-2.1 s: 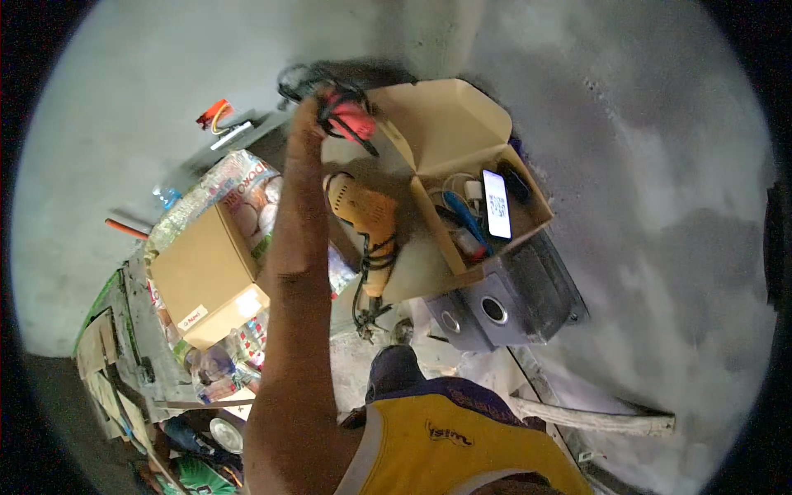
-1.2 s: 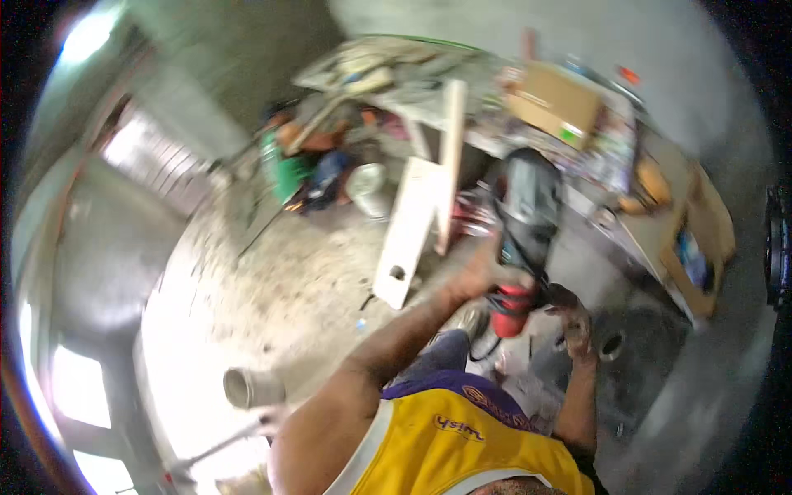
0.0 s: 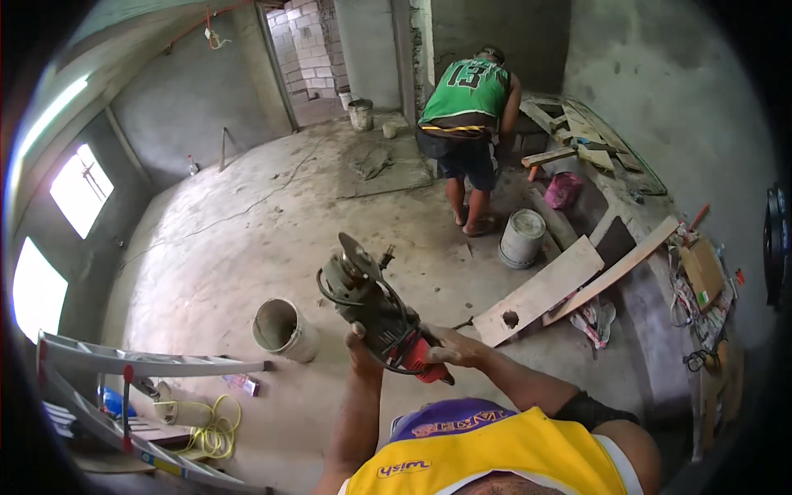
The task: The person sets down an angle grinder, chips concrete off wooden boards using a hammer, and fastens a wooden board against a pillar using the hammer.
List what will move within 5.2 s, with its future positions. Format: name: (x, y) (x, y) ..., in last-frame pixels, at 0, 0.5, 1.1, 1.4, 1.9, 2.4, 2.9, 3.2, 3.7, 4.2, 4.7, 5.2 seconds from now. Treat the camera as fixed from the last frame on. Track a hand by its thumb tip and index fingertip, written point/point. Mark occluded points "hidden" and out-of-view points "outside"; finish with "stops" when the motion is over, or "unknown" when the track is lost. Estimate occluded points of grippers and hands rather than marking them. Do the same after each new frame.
red and black angle grinder: (386, 324) (424, 294) (474, 305) (455, 315) (435, 310) (441, 317) (439, 308) (419, 285) (386, 277) (319, 272) (403, 291) (432, 243)
left hand: (361, 328)/(390, 299) (419, 300)/(424, 262) (445, 298)/(467, 263) (418, 312)/(441, 272) (389, 310)/(422, 266) (411, 306)/(428, 272) (418, 286)/(432, 252) (391, 267)/(399, 236) (343, 269)/(353, 236) (292, 262)/(290, 250) (402, 287)/(383, 254) (434, 226)/(408, 206)
right hand: (423, 361)/(408, 333) (456, 335)/(453, 296) (485, 271)/(479, 271) (485, 299)/(477, 292) (479, 316)/(472, 307) (473, 315)/(465, 308) (473, 308)/(466, 304) (478, 315)/(479, 321) (546, 255)/(541, 255) (593, 255)/(592, 263) (564, 258)/(565, 264) (495, 284)/(491, 271)

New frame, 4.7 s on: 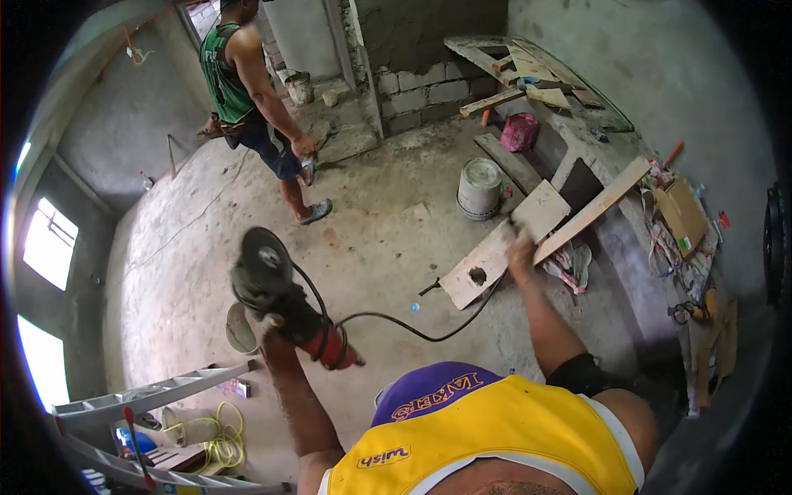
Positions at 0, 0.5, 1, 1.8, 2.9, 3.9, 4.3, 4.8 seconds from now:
red and black angle grinder: (295, 316) (311, 261) (397, 273) (392, 268) (593, 150) (623, 153) (624, 153) (644, 125)
left hand: (283, 318)/(274, 275) (295, 249)/(278, 223) (399, 248)/(388, 235) (395, 248)/(389, 247) (424, 265)/(412, 258) (449, 319)/(439, 325) (427, 284)/(417, 288) (424, 261)/(419, 264)
right hand: (506, 226)/(510, 231) (412, 280)/(410, 261) (411, 309)/(420, 272) (411, 323)/(438, 266) (583, 162)/(584, 164) (609, 155)/(621, 158) (613, 149)/(626, 163) (646, 119)/(650, 120)

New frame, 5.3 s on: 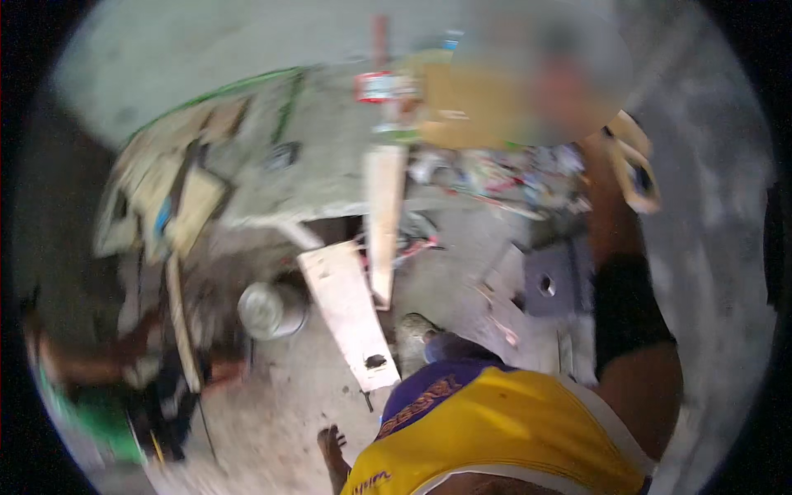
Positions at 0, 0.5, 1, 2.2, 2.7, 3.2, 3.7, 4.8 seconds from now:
red and black angle grinder: (486, 92) (567, 124) (554, 130) (554, 139) stops
cement-stained wooden board: (627, 421) (627, 421) (627, 421) (627, 421) (627, 421) (620, 416) (625, 411) outside
left hand: (334, 424)/(334, 426) (348, 386)/(339, 388) (369, 399)/(360, 405) (345, 388)/(343, 385) (365, 423)/(363, 420) (448, 467)/(433, 462) (451, 464)/(438, 460) outside
right hand: (566, 107)/(557, 90) (574, 136)/(573, 133) (564, 140)/(569, 139) (509, 448)/(516, 446) (608, 438)/(610, 442) (666, 421)/(675, 419) (658, 407)/(662, 404) outside

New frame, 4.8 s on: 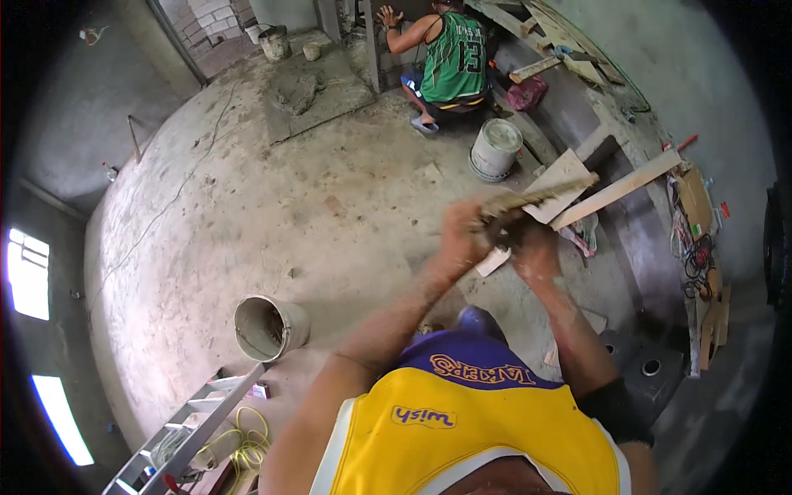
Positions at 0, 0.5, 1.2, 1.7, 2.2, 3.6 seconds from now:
cement-stained wooden board: (520, 213) (373, 146) (304, 102) (331, 33) (319, 10) outside
left hand: (515, 214)/(513, 199) (356, 128)/(348, 119) (275, 104)/(270, 104) (238, 170)/(236, 172) (230, 167)/(230, 169) outside
right hand: (511, 226)/(511, 223) (381, 169)/(383, 163) (302, 78)/(312, 78) (316, 13)/(321, 20) outside outside

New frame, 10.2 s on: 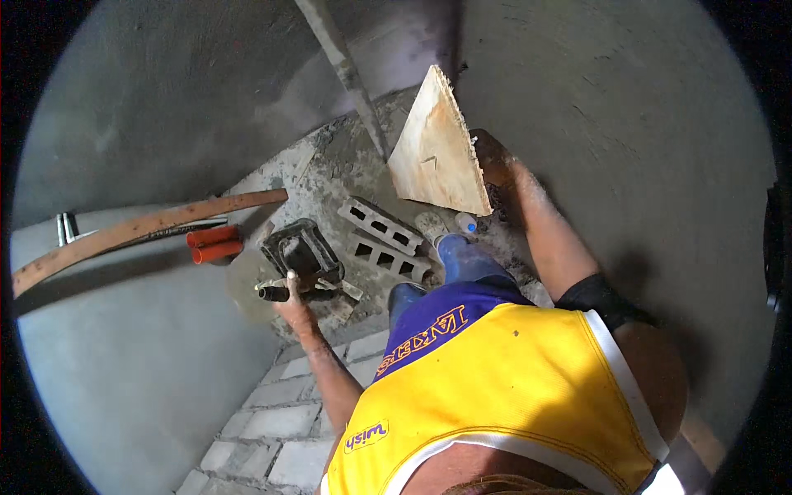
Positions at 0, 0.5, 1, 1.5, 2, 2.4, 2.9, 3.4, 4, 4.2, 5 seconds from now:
cement-stained wooden board: (436, 155) (488, 196) (498, 236) (497, 242) (541, 273) (587, 338) (599, 371) (624, 400) (610, 390) (615, 400) (587, 390)
black-handled hammer: (301, 293) (334, 288) (453, 296) (440, 272) (500, 301) (554, 395) (569, 419) (593, 445) (588, 421) (593, 438) (570, 437)
left hand: (290, 274)/(292, 284) (339, 275)/(331, 272) (477, 275)/(454, 260) (462, 243)/(440, 226) (548, 291)/(508, 262) (600, 411)/(559, 399) (603, 420)/(586, 407) (618, 436)/(605, 428) (602, 417)/(589, 415) (604, 434)/(596, 435) (573, 444)/(561, 444)
right hand: (465, 170)/(453, 150) (483, 220)/(479, 196) (510, 282)/(505, 258) (555, 359)/(560, 346) (552, 381)/(553, 375) (577, 375)/(576, 374) (598, 385)/(595, 382) (622, 367)/(620, 364) (656, 341)/(653, 337) (657, 342)/(654, 338) (664, 312)/(661, 308)

